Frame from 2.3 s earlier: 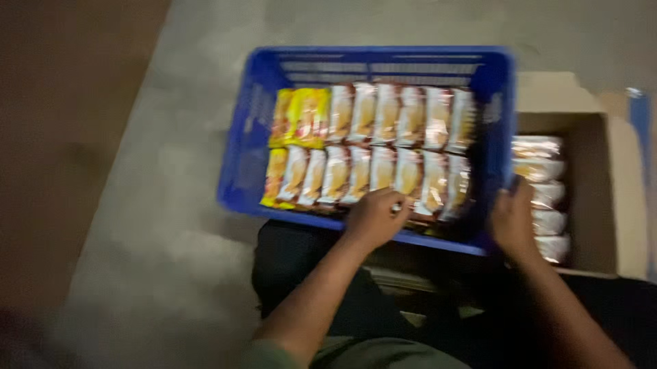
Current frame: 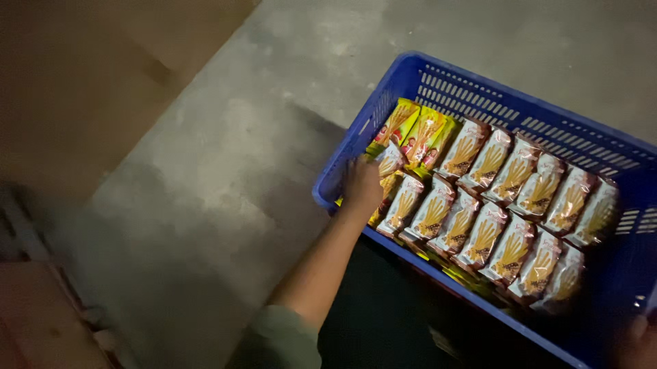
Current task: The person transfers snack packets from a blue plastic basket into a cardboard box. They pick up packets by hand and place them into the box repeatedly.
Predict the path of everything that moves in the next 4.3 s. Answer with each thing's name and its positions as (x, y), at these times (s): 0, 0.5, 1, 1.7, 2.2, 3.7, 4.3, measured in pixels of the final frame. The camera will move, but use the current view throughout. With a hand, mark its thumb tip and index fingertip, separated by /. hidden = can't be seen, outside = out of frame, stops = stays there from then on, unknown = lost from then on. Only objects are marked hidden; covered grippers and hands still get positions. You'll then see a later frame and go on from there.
white and brown snack packet: (387, 162) (543, 270) outside outside outside outside outside
left hand: (369, 179)/(377, 169) (463, 263)/(488, 250) (560, 349)/(586, 349) (548, 309)/(541, 292) (542, 298)/(538, 296) (541, 300)/(531, 300) (541, 298)/(528, 298)
right hand: (641, 316)/(643, 318) (567, 323)/(581, 286) (592, 362)/(580, 338) outside outside (630, 275)/outside (625, 276)/outside

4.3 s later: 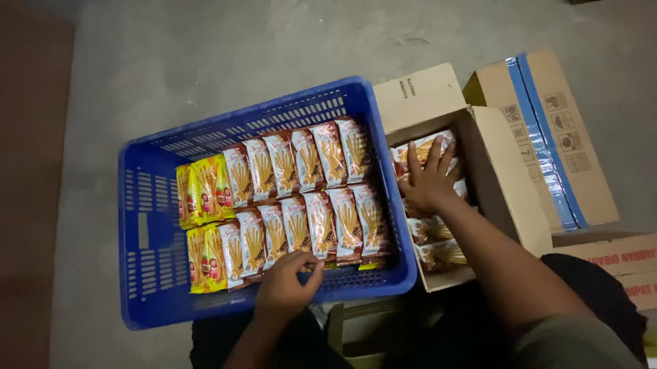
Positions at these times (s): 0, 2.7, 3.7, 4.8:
white and brown snack packet: (232, 253) (213, 244) (347, 315) (423, 174)
left hand: (322, 267)/(320, 271) (203, 257)/(204, 245) (330, 337)/(344, 328) (313, 258)/(315, 253)
right hand: (397, 180)/(412, 143) (434, 185)/(444, 189) (370, 317)/(361, 297) (454, 175)/(442, 163)

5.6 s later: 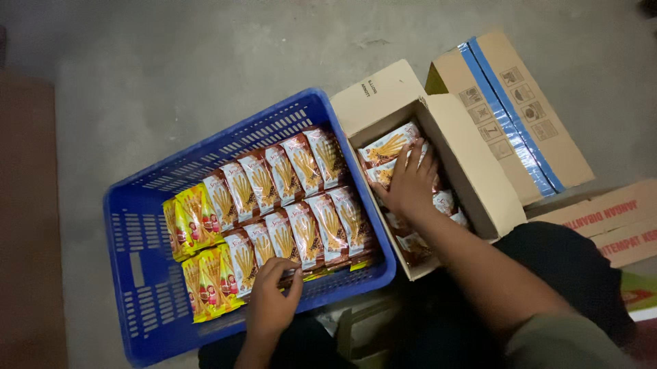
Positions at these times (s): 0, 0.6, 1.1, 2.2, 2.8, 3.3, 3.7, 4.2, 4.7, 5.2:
white and brown snack packet: (390, 172) (389, 172) (403, 166) stops
white and brown snack packet: (242, 262) (242, 262) (242, 262) (240, 250) (255, 244) (244, 250) (212, 259) (259, 293) (330, 303) (412, 198)
left hand: (299, 271)/(301, 268) (298, 269)/(300, 272) (293, 273)/(296, 273) (238, 270)/(225, 264) (250, 267)/(234, 259) (237, 277)/(232, 266) (208, 286)/(192, 277) (244, 331)/(229, 301) (323, 326)/(325, 291) (315, 289)/(303, 267)
right hand: (374, 184)/(409, 146) (372, 183)/(401, 147) (382, 184)/(379, 182) (403, 185)/(402, 182) (405, 187)/(404, 192) (394, 190)/(392, 192) (405, 182)/(405, 182) (367, 224)/(365, 199) (358, 311)/(339, 286) (445, 207)/(440, 187)

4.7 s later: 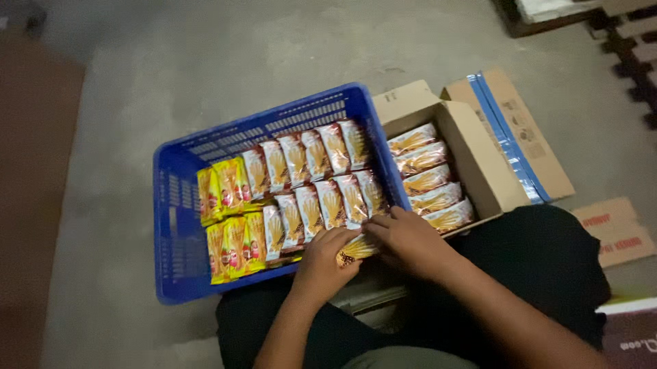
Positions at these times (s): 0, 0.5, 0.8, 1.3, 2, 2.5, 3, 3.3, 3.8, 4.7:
white and brown snack packet: (359, 247) (432, 174) (424, 175) (419, 182) (419, 180) (420, 179) (428, 177) stops
left hand: (356, 258)/(361, 230) (347, 237)/(335, 221) (338, 229)/(336, 227) (338, 229)/(339, 227) (338, 229)/(340, 229) (339, 227)/(341, 227) (329, 224)/(329, 226) (315, 224)/(316, 227) (240, 181)/(244, 180) (245, 182)/(232, 173)
right hand: (384, 253)/(369, 232) (458, 182)/(454, 165) (444, 174)/(438, 165) (434, 181)/(436, 168) (402, 181)/(412, 158) (401, 184)/(412, 159) (395, 176)/(387, 163) (397, 179)/(396, 175) (405, 177)/(406, 180) (410, 179)/(410, 180)

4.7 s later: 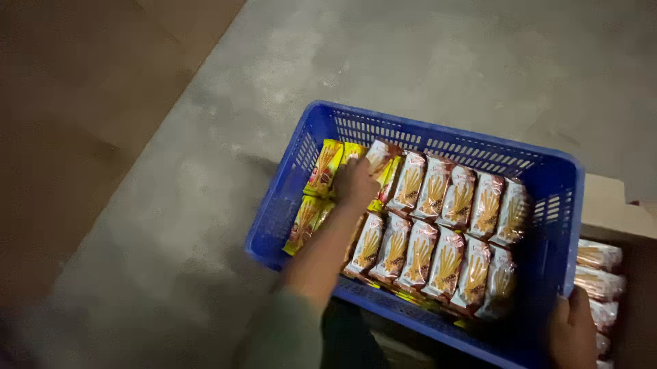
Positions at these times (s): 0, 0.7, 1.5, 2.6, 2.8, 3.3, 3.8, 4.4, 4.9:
white and brown snack packet: (379, 162) (459, 278) outside (574, 339) (558, 339) (565, 337) (570, 336) (595, 353) (595, 353)
left hand: (374, 183)/(367, 166) (439, 311)/(450, 294) outside (493, 341)/(492, 324) (495, 341)/(493, 325) (503, 344)/(498, 326) (496, 343)/(491, 327) (461, 324)/(460, 311) (349, 247)/(344, 244)
right hand: (562, 299)/(558, 297) (565, 312)/(579, 292) outside (611, 364)/(609, 341) (591, 362)/(589, 338) (534, 328)/(586, 318) (527, 321)/(578, 312) (543, 306)/(557, 288) (547, 304)/(560, 298)

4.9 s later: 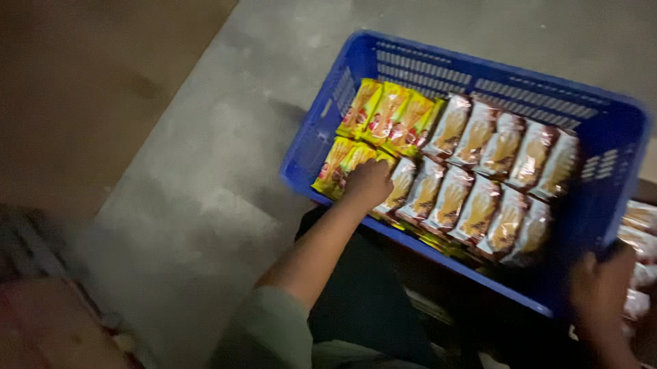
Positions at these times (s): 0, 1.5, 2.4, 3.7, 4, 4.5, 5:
white and brown snack packet: (398, 184) (399, 171) (504, 285) (568, 312) (561, 309) (556, 307) (586, 322)
left hand: (388, 182)/(383, 179) (383, 187)/(379, 165) (492, 313)/(515, 301) (502, 250)/(499, 248) stops
right hand: (592, 257)/(608, 252) (601, 257)/(611, 253) (558, 347)/(560, 288) (630, 347)/(624, 323) (589, 315)/(619, 313) (593, 312)/(618, 304) (571, 308)/(581, 315)

